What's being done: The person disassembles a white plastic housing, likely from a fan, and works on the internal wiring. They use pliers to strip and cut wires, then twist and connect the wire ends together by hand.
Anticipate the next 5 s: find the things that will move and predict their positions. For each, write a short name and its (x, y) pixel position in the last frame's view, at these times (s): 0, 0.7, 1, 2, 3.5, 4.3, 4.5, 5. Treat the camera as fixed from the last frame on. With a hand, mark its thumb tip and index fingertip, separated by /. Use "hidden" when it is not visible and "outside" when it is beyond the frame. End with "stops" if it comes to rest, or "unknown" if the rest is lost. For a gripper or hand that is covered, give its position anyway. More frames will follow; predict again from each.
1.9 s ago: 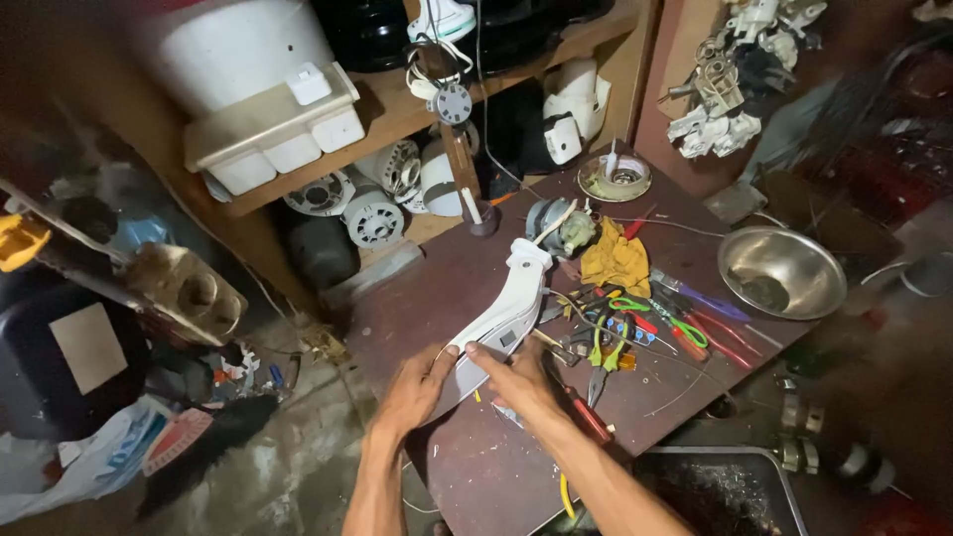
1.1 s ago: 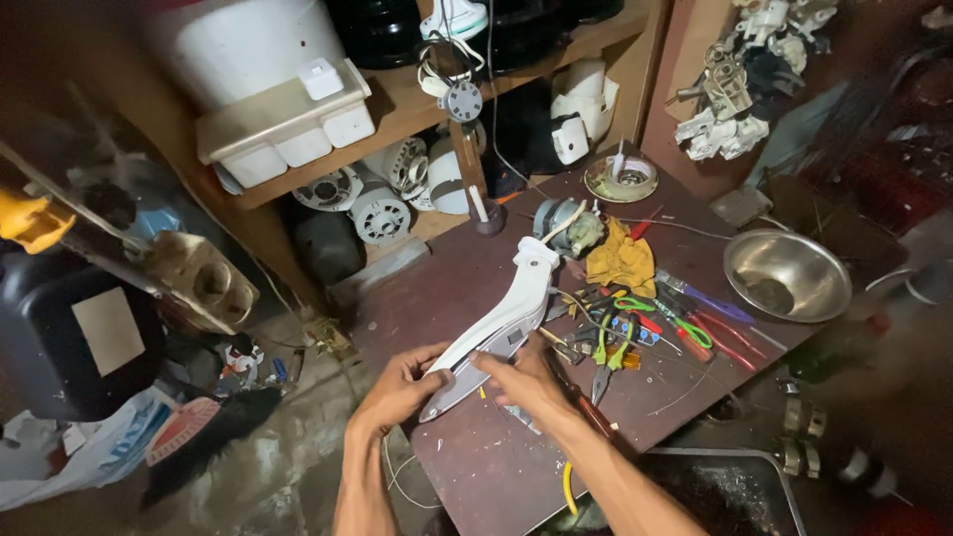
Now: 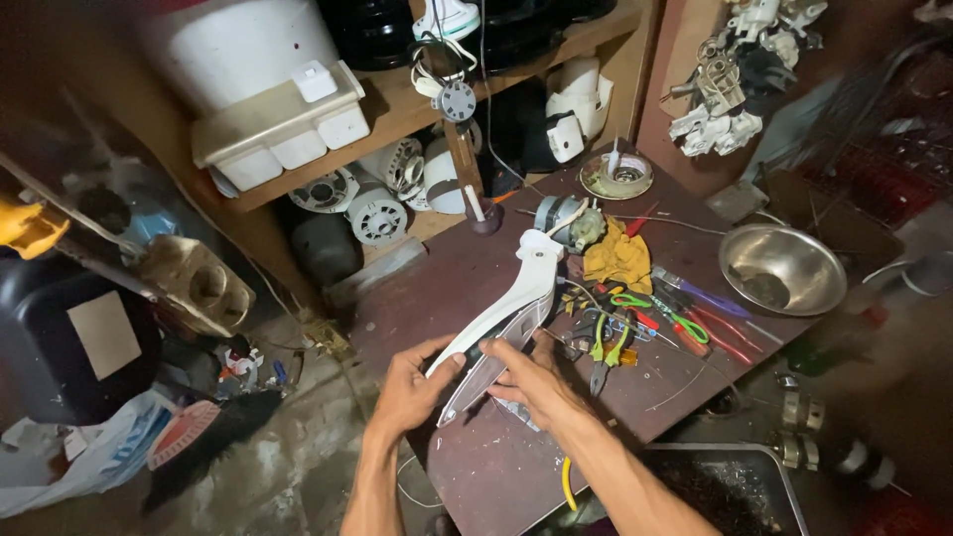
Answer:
red-handled screwdriver: hidden hidden hidden hidden (566, 368) (585, 331) (584, 331) (575, 320)
left hand: (466, 358)/(465, 338) (470, 358)/(475, 374) (470, 343)/(472, 367) (491, 346)/(491, 361) (469, 347)/(446, 347) (460, 345)/(451, 349) (461, 347)/(439, 347) (462, 347)/(437, 346)
right hand: (476, 347)/(534, 339) (474, 350)/(539, 344) (470, 347)/(538, 337) (490, 328)/(526, 342) (564, 408)/(572, 404) (588, 358)/(581, 339) (589, 353)/(581, 333) (578, 342)/(570, 333)

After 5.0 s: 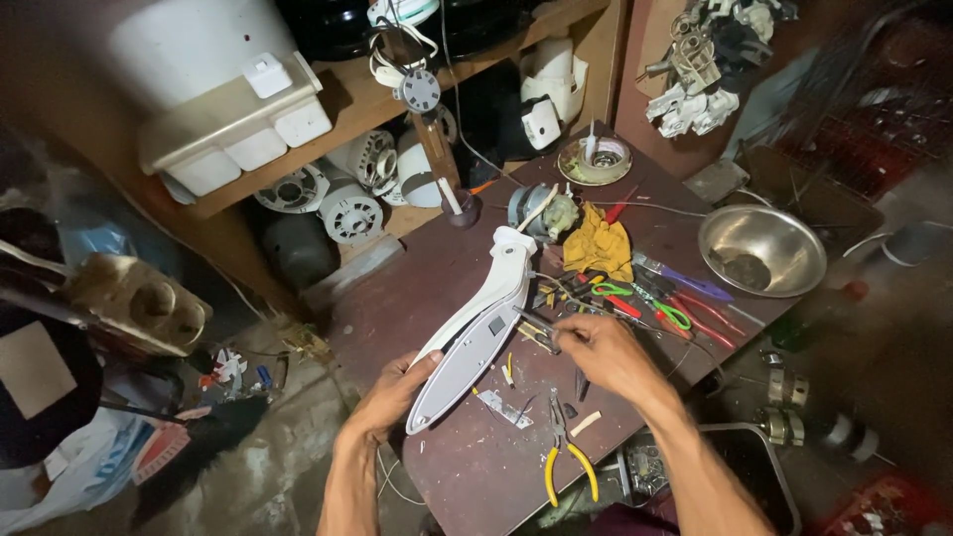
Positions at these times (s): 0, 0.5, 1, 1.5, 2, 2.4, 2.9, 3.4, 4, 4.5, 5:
white curved fan housing: (482, 301) (485, 300) (486, 307) (488, 308) (489, 309) (489, 310) (478, 317) (466, 320) (472, 326) (462, 316) (461, 317)
white oval cover plate: (463, 363) (467, 365) (474, 368) (485, 374) (489, 376) (501, 379) (533, 384) (563, 411) (515, 421) (500, 418) (500, 418)
red-handled screwdriver: (548, 326) (555, 326) (553, 333) (594, 348) (570, 331) (570, 374) (569, 454) (569, 454) (569, 454) (563, 439) (556, 415)
bundle of thin wires: hidden hidden hidden hidden hidden hidden (474, 348) (452, 355) (458, 361) (444, 347) (445, 348)
left hand: (438, 354)/(416, 351) (442, 360)/(424, 353) (451, 365)/(425, 356) (466, 382)/(430, 360) (468, 394)/(423, 360) (474, 378)/(433, 356) (437, 351)/(449, 357) (413, 340)/(431, 371) (421, 352)/(420, 385) (401, 348)/(406, 367) (405, 346)/(410, 370)
right hand: (558, 341)/(551, 331) (568, 356)/(556, 327) (569, 356)/(565, 336) (580, 347)/(561, 349) (576, 340)/(572, 349) (495, 331)/(554, 314) (523, 334)/(554, 339) (527, 360)/(564, 361) (525, 388)/(549, 403) (555, 363)/(559, 366) (543, 376)/(555, 348)

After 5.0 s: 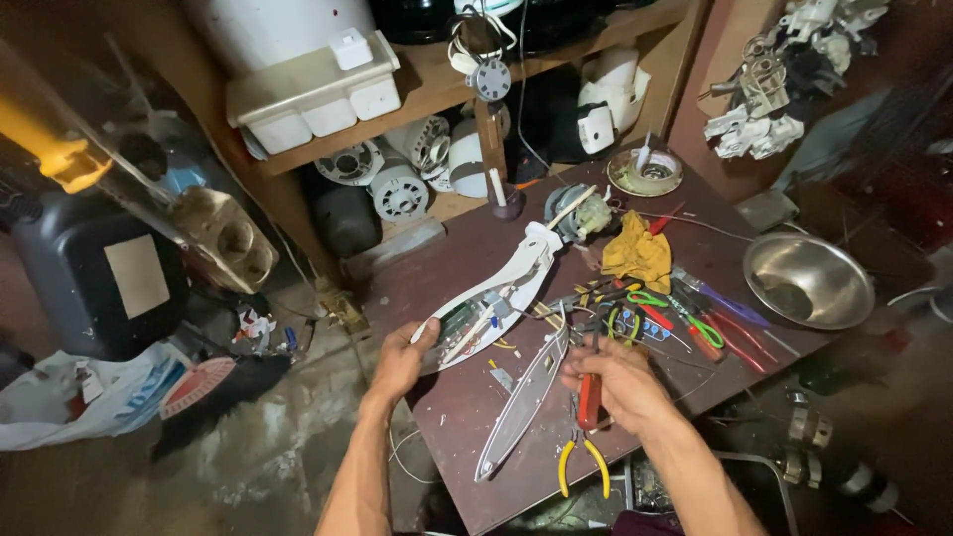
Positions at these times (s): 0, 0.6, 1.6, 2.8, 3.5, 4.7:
white curved fan housing: (499, 298) (503, 300) (503, 295) (512, 301) (514, 295) (520, 300)
white oval cover plate: (524, 399) (524, 399) (524, 399) (524, 399) (524, 399) (509, 384)
red-handled screwdriver: (590, 390) hidden (585, 381) (608, 359) hidden (586, 316)
bundle of thin wires: (479, 325) (481, 337) (475, 333) (484, 341) (486, 339) (501, 341)
left hand: (443, 316)/(443, 341) (439, 327)/(440, 346) (439, 312)/(434, 316) (458, 333)/(457, 349) (460, 336)/(458, 353) (462, 326)/(456, 316)
right hand: (571, 365)/(583, 342) (538, 334)/(542, 332) (568, 412)/(594, 368) (512, 343)/(516, 341) (524, 343)/(521, 345) (579, 322)/(585, 311)

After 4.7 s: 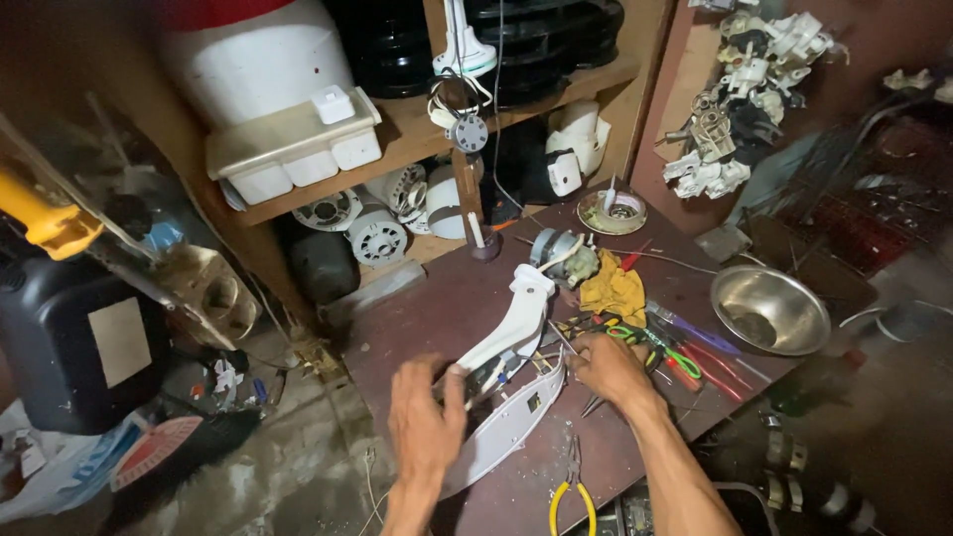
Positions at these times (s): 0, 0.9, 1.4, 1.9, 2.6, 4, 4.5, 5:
white oval cover plate: (503, 427) (414, 369) (415, 357) (443, 353) (415, 385) stops
red-handled screwdriver: (573, 353) (622, 381) (679, 347) (694, 335) stops
bundle of thin wires: (499, 372) (499, 372) (499, 372) (499, 372) (508, 384) (499, 413) (512, 427) (551, 413)
left hand: (455, 371)/(447, 360) (403, 362)/(396, 386) (406, 382)/(415, 363) (441, 361)/(420, 355) (483, 379)/(479, 383) (474, 372)/(469, 370) (473, 388)/(459, 389) (526, 397)/(535, 408)
right hand: (566, 359)/(571, 347) (601, 327)/(594, 325) (635, 338)/(614, 308) (570, 379)/(573, 364) (570, 353)/(546, 335) (513, 419)/(507, 412) (561, 434)/(556, 430) (535, 436)/(534, 430)

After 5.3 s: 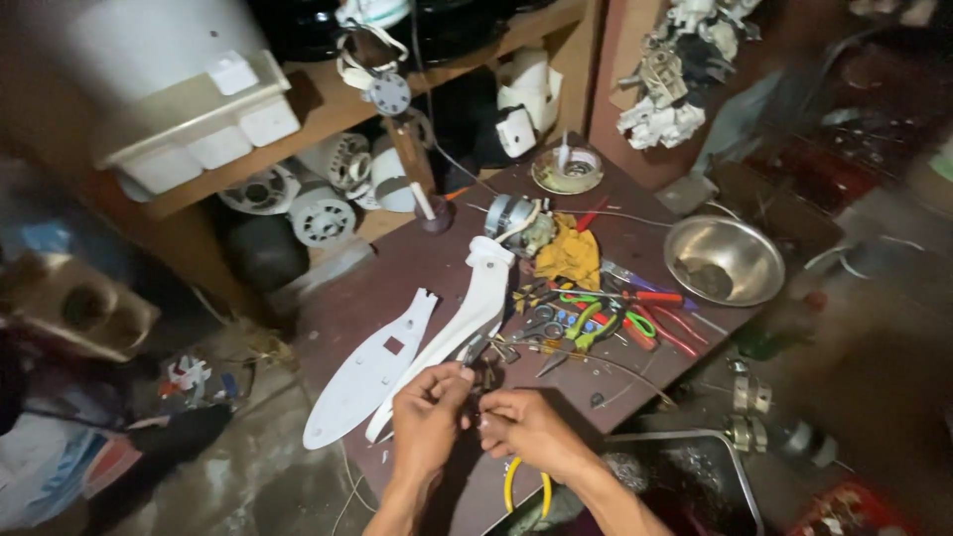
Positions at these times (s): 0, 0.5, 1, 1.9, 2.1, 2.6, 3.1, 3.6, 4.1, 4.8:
red-handled cutting pliers: (670, 326) (670, 326) (670, 326) (669, 325) (672, 334) (665, 321) (591, 328) (507, 402) (501, 409) (500, 417)
bundle of thin wires: (476, 395) (480, 402) (480, 401) (473, 404) (473, 406) (470, 408) (467, 405) (460, 376) stops
left hand: (471, 378)/(469, 371) (472, 381)/(473, 380) (470, 386)/(473, 373) (463, 383)/(464, 371) (463, 384)/(464, 372) (463, 382)/(466, 376) (464, 388)/(466, 380) (457, 379)/(459, 372) (458, 384)/(459, 373) (449, 393)/(459, 378)
right hand: (479, 419)/(475, 411) (551, 418)/(569, 443) (656, 340)/(655, 323) (674, 359)/(671, 368) (676, 357)/(672, 378) (678, 335)/(683, 352) (584, 385)/(587, 324) (514, 432)/(507, 400) (506, 438)/(503, 390) (501, 449)/(497, 438)

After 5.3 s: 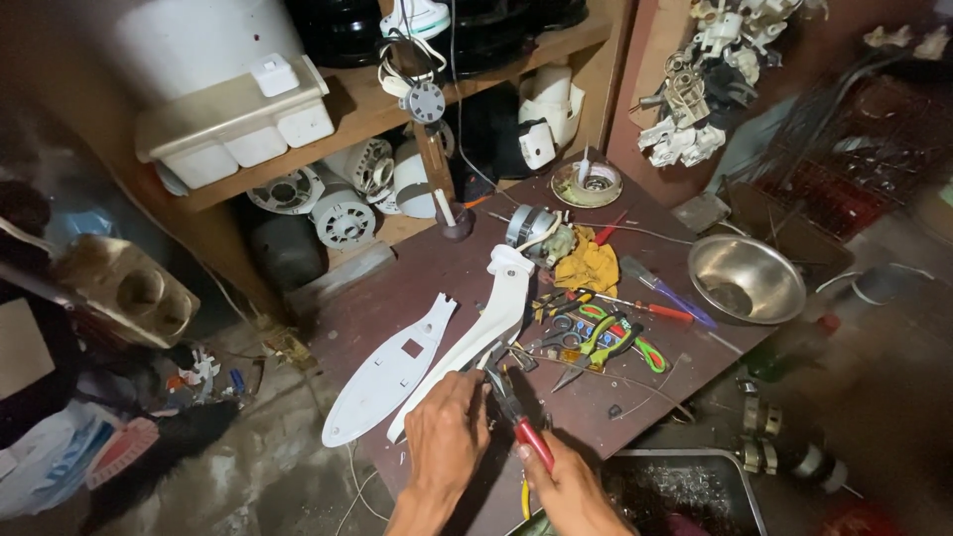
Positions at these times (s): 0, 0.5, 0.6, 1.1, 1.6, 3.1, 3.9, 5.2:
red-handled cutting pliers: (520, 420) (518, 420) (517, 420) (571, 377) (573, 341) (580, 363) stops
bundle of thin wires: (487, 378) (485, 380) (484, 380) (493, 385) (501, 390) (495, 416) (485, 417) (486, 421)
left hand: (469, 401)/(481, 378) (463, 401)/(480, 380) (466, 400)/(478, 379) (483, 388)/(484, 380) (497, 403)/(505, 393) (482, 398)/(474, 367) (472, 402)/(470, 376) (401, 393)/(403, 390)
right hand: (524, 451)/(517, 451) (522, 452)/(518, 457) (525, 454)/(516, 456) (570, 405)/(584, 365) (553, 384)/(567, 352) (525, 425)/(512, 395) (488, 399)/(481, 390) (536, 404)/(531, 393)

